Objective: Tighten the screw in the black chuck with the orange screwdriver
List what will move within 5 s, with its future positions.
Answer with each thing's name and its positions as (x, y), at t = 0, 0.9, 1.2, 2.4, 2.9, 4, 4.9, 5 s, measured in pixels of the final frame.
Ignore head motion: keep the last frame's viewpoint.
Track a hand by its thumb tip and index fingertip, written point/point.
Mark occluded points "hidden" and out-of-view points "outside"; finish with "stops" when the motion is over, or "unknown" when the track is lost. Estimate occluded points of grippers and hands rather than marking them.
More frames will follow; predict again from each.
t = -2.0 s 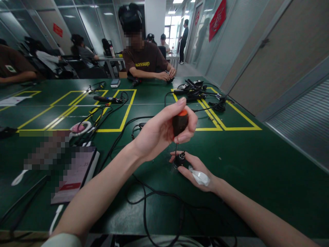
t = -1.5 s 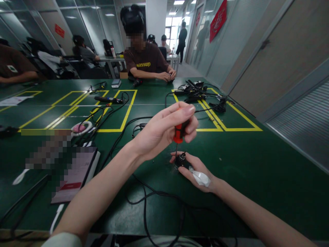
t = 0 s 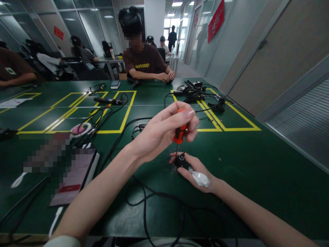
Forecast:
orange and black screwdriver: (179, 132) (177, 126) (178, 126) (175, 128) (176, 125) (181, 128) (178, 126) (177, 126)
left hand: (197, 106)/(190, 120) (194, 102)/(190, 122) (192, 97)/(185, 130) (194, 100)/(185, 126) (183, 91)/(184, 128) (187, 103)/(194, 115) (192, 98)/(192, 126) (189, 95)/(187, 128)

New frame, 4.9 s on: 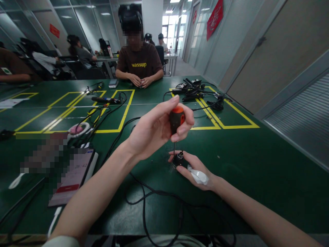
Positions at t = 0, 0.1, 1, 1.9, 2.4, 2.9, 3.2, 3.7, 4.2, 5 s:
left hand: (189, 95)/(190, 124) (186, 93)/(184, 126) (183, 90)/(178, 127) (191, 102)/(183, 117) (181, 87)/(174, 128) (182, 87)/(186, 128) (180, 89)/(183, 126) (186, 92)/(185, 127) (188, 97)/(186, 117) (190, 103)/(187, 121)

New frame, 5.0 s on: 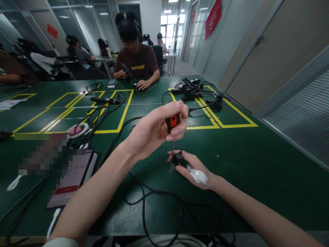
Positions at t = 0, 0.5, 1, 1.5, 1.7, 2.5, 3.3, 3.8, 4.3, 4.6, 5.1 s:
left hand: (188, 103)/(185, 121) (185, 96)/(180, 124) (178, 91)/(181, 126) (185, 100)/(180, 118) (180, 88)/(181, 126) (179, 87)/(179, 127) (179, 93)/(175, 127) (184, 102)/(175, 120) (172, 94)/(173, 126) (181, 100)/(180, 118) (180, 97)/(176, 126)

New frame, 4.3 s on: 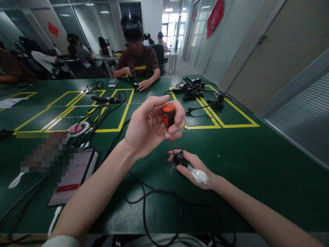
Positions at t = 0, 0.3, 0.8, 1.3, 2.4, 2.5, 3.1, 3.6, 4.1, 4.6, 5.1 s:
left hand: (174, 93)/(175, 125) (183, 99)/(182, 117) (182, 95)/(177, 125) (185, 101)/(177, 121) (184, 97)/(172, 126) (183, 96)/(172, 125) (189, 99)/(181, 124) (177, 89)/(179, 122) (175, 96)/(173, 126) (177, 98)/(179, 120) (183, 101)/(184, 124)

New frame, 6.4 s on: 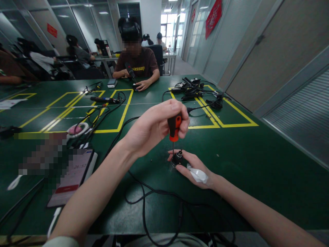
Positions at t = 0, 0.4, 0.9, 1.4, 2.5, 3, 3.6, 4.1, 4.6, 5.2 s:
orange and black screwdriver: (174, 128) (168, 122) (169, 125) (168, 122) (166, 125) (167, 123) (168, 122) (167, 125) (172, 125) (174, 125)
left hand: (185, 102)/(180, 120) (186, 95)/(175, 126) (184, 103)/(177, 116) (174, 95)/(174, 125) (182, 102)/(178, 114) (170, 96)/(170, 123) (173, 97)/(172, 125) (185, 107)/(173, 115) (177, 100)/(181, 120) (174, 100)/(189, 120)

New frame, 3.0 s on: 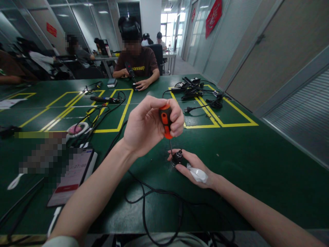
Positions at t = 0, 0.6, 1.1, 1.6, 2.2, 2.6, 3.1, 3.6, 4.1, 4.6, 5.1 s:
orange and black screwdriver: (167, 123) (167, 122) (167, 124) (172, 125) (174, 124) (172, 123) (171, 124) (173, 124) (171, 123) (170, 123) (169, 125)
left hand: (169, 96)/(169, 122) (173, 97)/(172, 124) (184, 106)/(173, 115) (177, 99)/(181, 119) (174, 99)/(188, 120) (179, 101)/(188, 114) (178, 103)/(178, 112) (182, 103)/(182, 115) (180, 97)/(180, 122) (178, 93)/(185, 120) (181, 104)/(175, 114)

